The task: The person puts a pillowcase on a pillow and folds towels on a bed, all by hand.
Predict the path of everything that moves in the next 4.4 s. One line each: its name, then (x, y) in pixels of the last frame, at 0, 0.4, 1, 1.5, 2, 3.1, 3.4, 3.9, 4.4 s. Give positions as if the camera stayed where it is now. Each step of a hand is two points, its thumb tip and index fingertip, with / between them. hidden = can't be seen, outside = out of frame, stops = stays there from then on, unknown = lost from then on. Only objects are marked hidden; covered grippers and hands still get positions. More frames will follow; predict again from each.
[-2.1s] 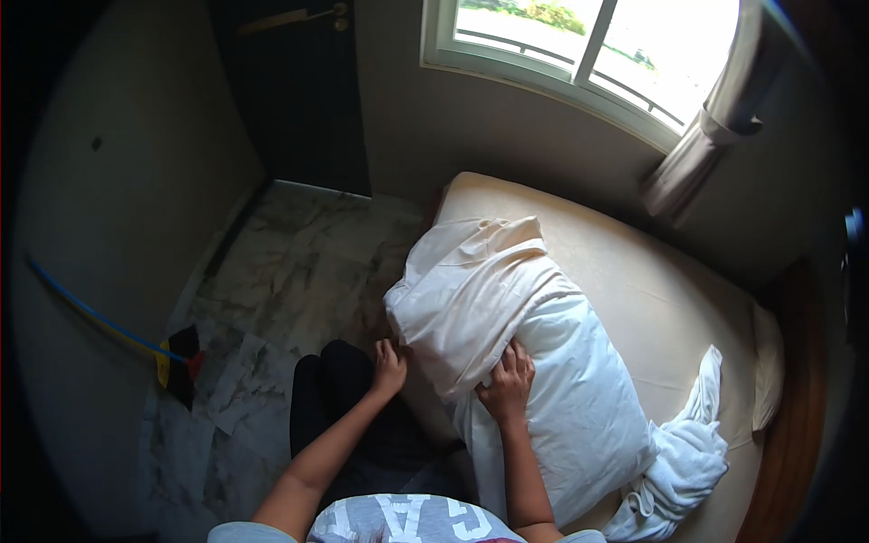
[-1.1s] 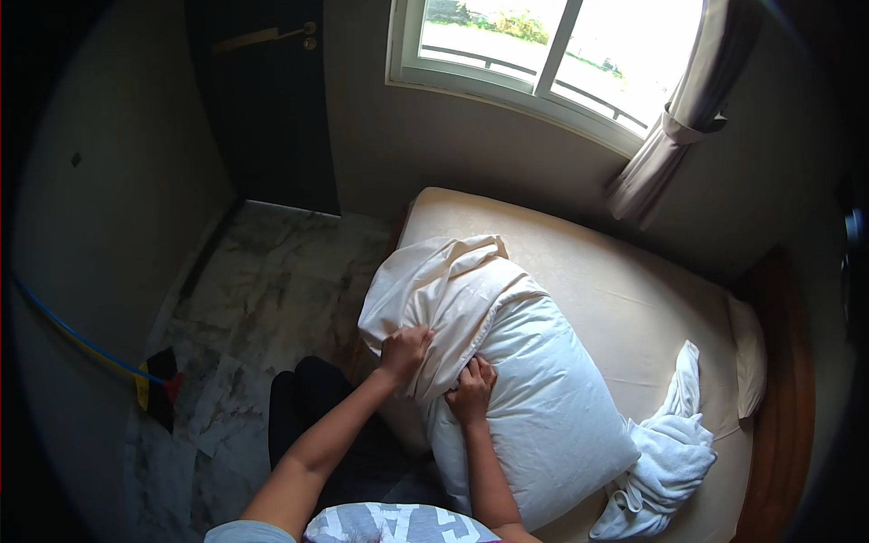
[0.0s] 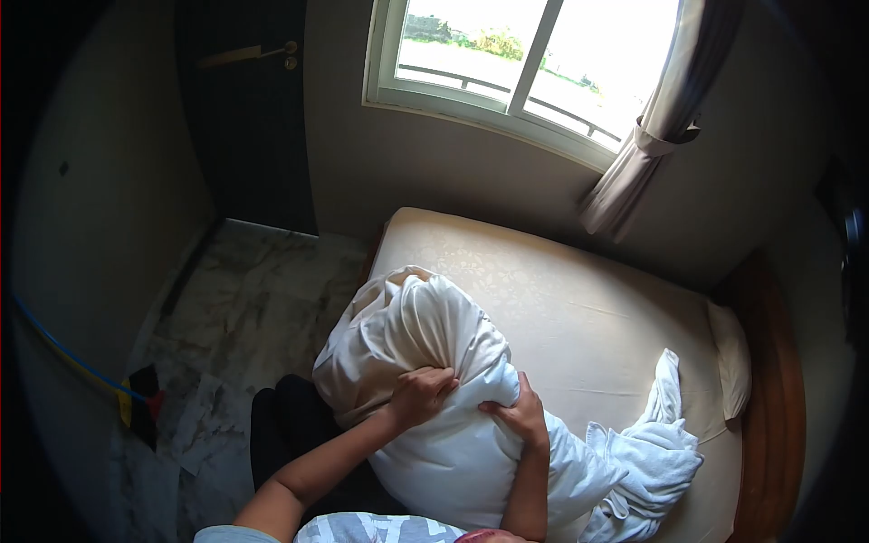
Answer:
white pillow: (462, 424) (449, 430) (516, 405) (497, 398) (489, 400) (462, 408) (467, 405) (459, 420) (458, 448)
cream pillowcase: (407, 333) (385, 334) (460, 293) (437, 306) (436, 312) (406, 314) (416, 322) (415, 328) (406, 333)
left hand: (456, 376)/(443, 378) (466, 361)/(445, 363) (414, 361)/(401, 336) (390, 406)/(394, 399) (398, 368)/(392, 370) (319, 257)/(326, 258) (436, 325)/(413, 321) (434, 404)/(426, 399) (489, 368)/(479, 368)
right hand: (479, 406)/(508, 383) (450, 426)/(484, 404) (463, 428)/(460, 409) (421, 413)/(421, 396) (434, 410)/(447, 394) (473, 374)/(477, 361) (533, 349)/(542, 341) (508, 401)/(518, 386) (471, 425)/(502, 416)

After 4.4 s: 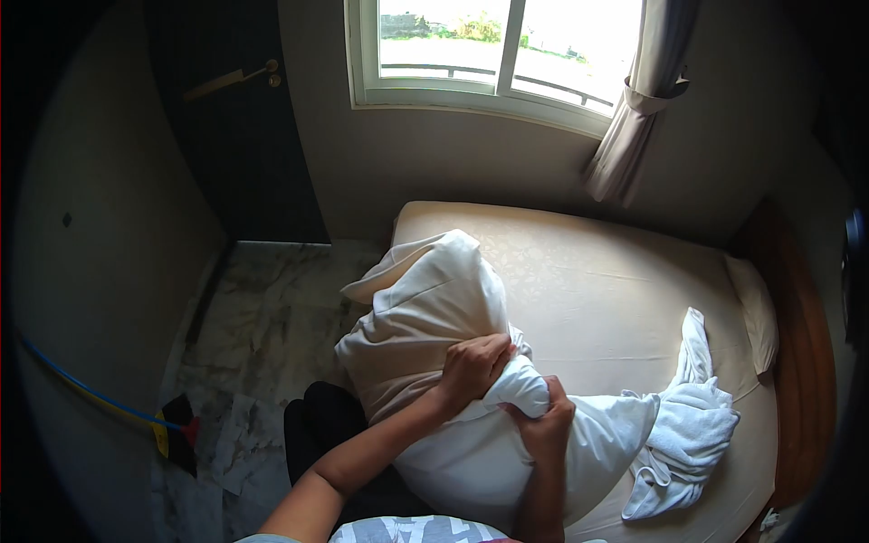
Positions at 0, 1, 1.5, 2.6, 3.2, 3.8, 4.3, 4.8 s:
white pillow: (489, 428) (528, 369) (535, 369) (507, 390) (530, 393) (512, 364) (505, 373) (495, 365)
cream pillowcase: (424, 319) (450, 291) (455, 289) (449, 310) (450, 283) (438, 273) (434, 286) (436, 286)
left hand: (510, 343)/(501, 345) (481, 377)/(470, 374) (460, 363)/(455, 361) (464, 397)/(451, 384) (512, 356)/(506, 344) (407, 305)/(400, 299) (387, 323)/(373, 322) (384, 335)/(383, 345)
right hand: (499, 403)/(529, 390) (474, 404)/(476, 387) (470, 411)/(473, 396) (542, 379)/(566, 363) (553, 401)/(592, 401) (468, 403)/(467, 395) (450, 429)/(448, 412) (444, 424)/(446, 406)

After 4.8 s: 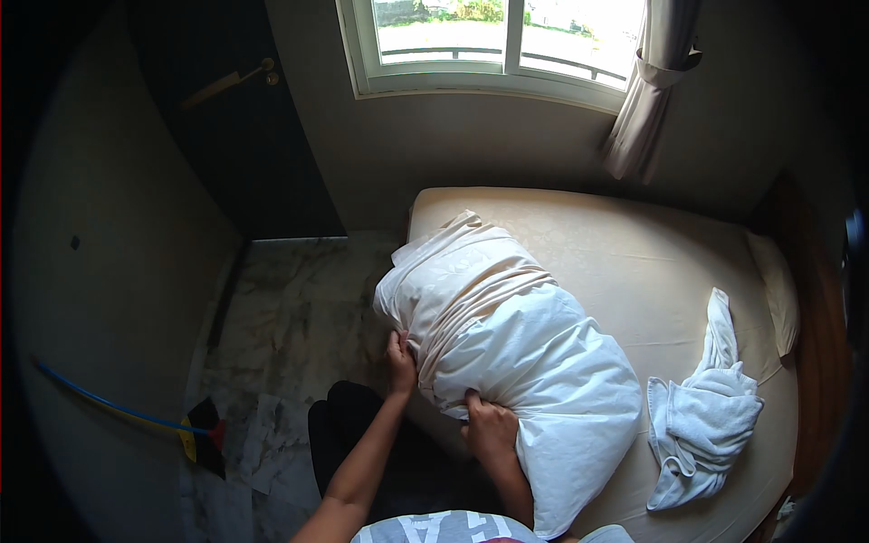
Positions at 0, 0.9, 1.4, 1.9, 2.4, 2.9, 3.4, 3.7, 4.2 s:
white pillow: (523, 360) (524, 379) (491, 394) (571, 374) (543, 352) (542, 364) (537, 365) (538, 370) (514, 395)
cream pillowcase: (458, 278) (450, 306) (434, 304) (492, 244) (475, 275) (470, 288) (467, 294) (474, 292) (464, 318)
left hand: (406, 332)/(406, 342) (437, 414)/(433, 415) (449, 370)/(432, 354) (536, 356)/(525, 338) (455, 331)/(444, 334) (425, 334)/(414, 343) (443, 346)/(428, 352) (461, 329)/(451, 331) (446, 405)/(440, 405)
right hand: (472, 422)/(473, 404) (562, 358)/(583, 349) (525, 404)/(538, 368) (594, 393)/(624, 385) (501, 402)/(505, 386) (490, 422)/(492, 405) (484, 429)/(481, 411) (471, 441)/(482, 425) (587, 306)/(593, 320)

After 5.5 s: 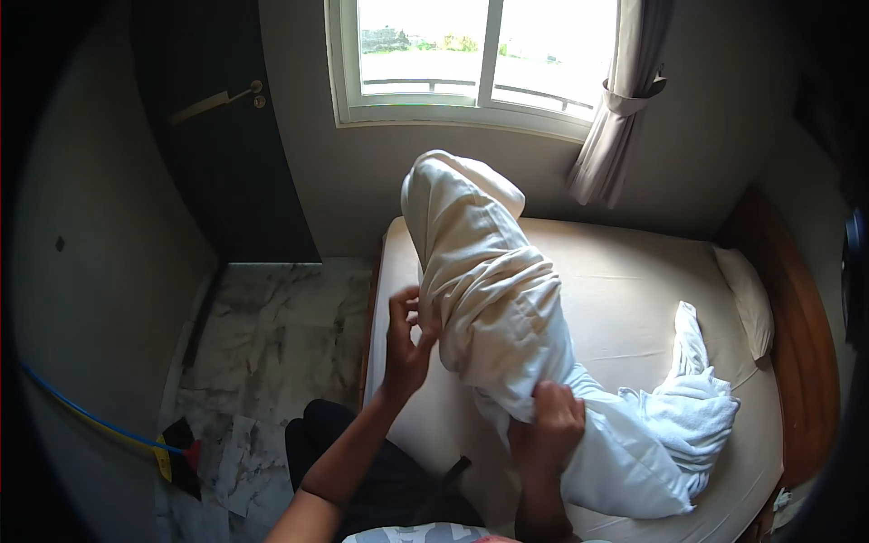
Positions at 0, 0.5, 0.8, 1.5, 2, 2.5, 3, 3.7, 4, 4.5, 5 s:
white pillow: (550, 373) (508, 368) (477, 383) (506, 359) (496, 367) (487, 351) (484, 353) (482, 363) (490, 374) (454, 391) (455, 395)
cream pillowcase: (482, 265) (426, 297) (414, 306) (438, 283) (450, 302) (452, 285) (447, 292) (439, 298) (445, 311) (411, 322) (417, 315)
left hand: (438, 317)/(424, 289) (421, 363)/(422, 370) (392, 339)/(369, 336) (412, 361)/(408, 365) (447, 377)/(443, 379) (414, 345)/(411, 332) (407, 376)/(408, 370) (451, 367)/(426, 358) (483, 376)/(483, 372) (418, 436)/(412, 425) (503, 401)/(500, 385)
right hand: (514, 401)/(534, 404) (457, 398)/(459, 385) (494, 447)/(518, 398) (493, 439)/(509, 433) (465, 447)/(470, 434) (479, 404)/(496, 407) (460, 417)/(470, 412) (424, 445)/(431, 429) (435, 455)/(446, 439) (513, 391)/(508, 366) (508, 407)/(525, 380)

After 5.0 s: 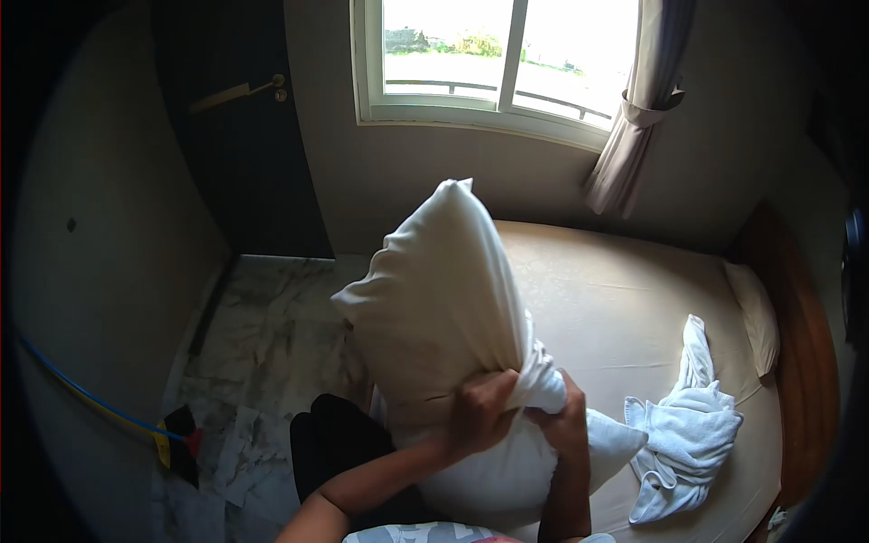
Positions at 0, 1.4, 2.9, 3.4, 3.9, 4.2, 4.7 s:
white pillow: (468, 394) (488, 370) (473, 394) (488, 373) (485, 338) stops
cream pillowcase: (437, 312) (450, 329) (432, 350) (444, 310) (460, 281) stops
left hand: (518, 401)/(516, 385) (397, 358)/(392, 363) (460, 394)/(437, 386) (514, 409)/(514, 406) (430, 360)/(421, 335) (442, 349)/(433, 331) (460, 319)/(451, 321)
right hand: (521, 408)/(538, 382) (445, 423)/(456, 407) (512, 411)/(537, 378) (537, 403)/(561, 395) (440, 436)/(445, 405) (499, 463)/(504, 405) (488, 476)/(471, 441)

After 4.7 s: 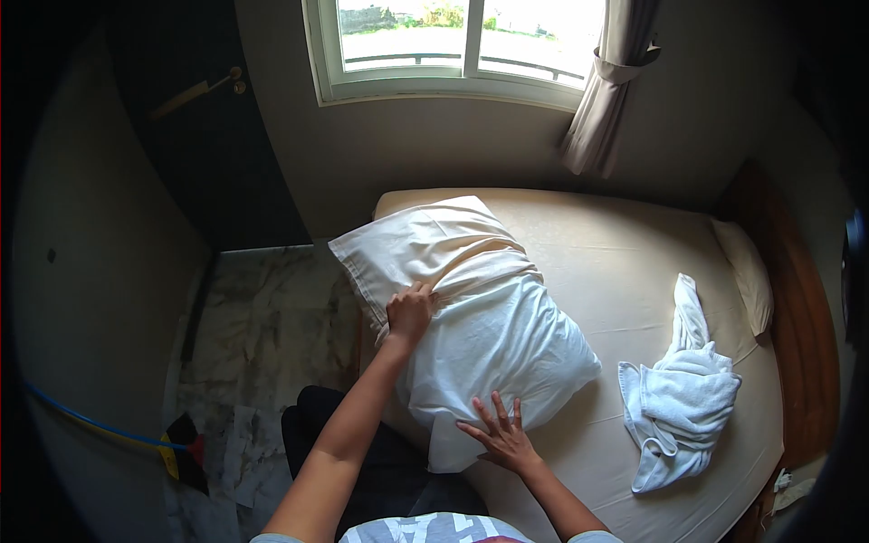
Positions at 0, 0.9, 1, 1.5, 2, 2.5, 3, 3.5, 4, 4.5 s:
white pillow: (468, 315) (437, 306) (433, 304) (417, 314) (421, 327) (432, 328) (422, 325) (439, 294) (436, 309) (440, 322)
cream pillowcase: (432, 255) (423, 255) (419, 255) (406, 269) (413, 288) (431, 311) (425, 298) (421, 242) (418, 261) (437, 312)
left hand: (436, 295)/(427, 297) (369, 352)/(361, 341) (380, 367)/(373, 355) (344, 331)/(341, 319) (408, 423)/(382, 379) (406, 419)/(411, 415) (410, 419)/(392, 386) (434, 425)/(432, 390) (382, 346)/(377, 338) (396, 420)/(396, 406)
right hand: (482, 456)/(459, 422) (449, 344)/(470, 346) (441, 341)/(464, 343) (382, 418)/(379, 380) (491, 295)/(488, 277) (509, 415)/(511, 403) (487, 375)/(491, 377) (354, 379)/(351, 369) (472, 312)/(475, 294) (549, 359)/(559, 359)

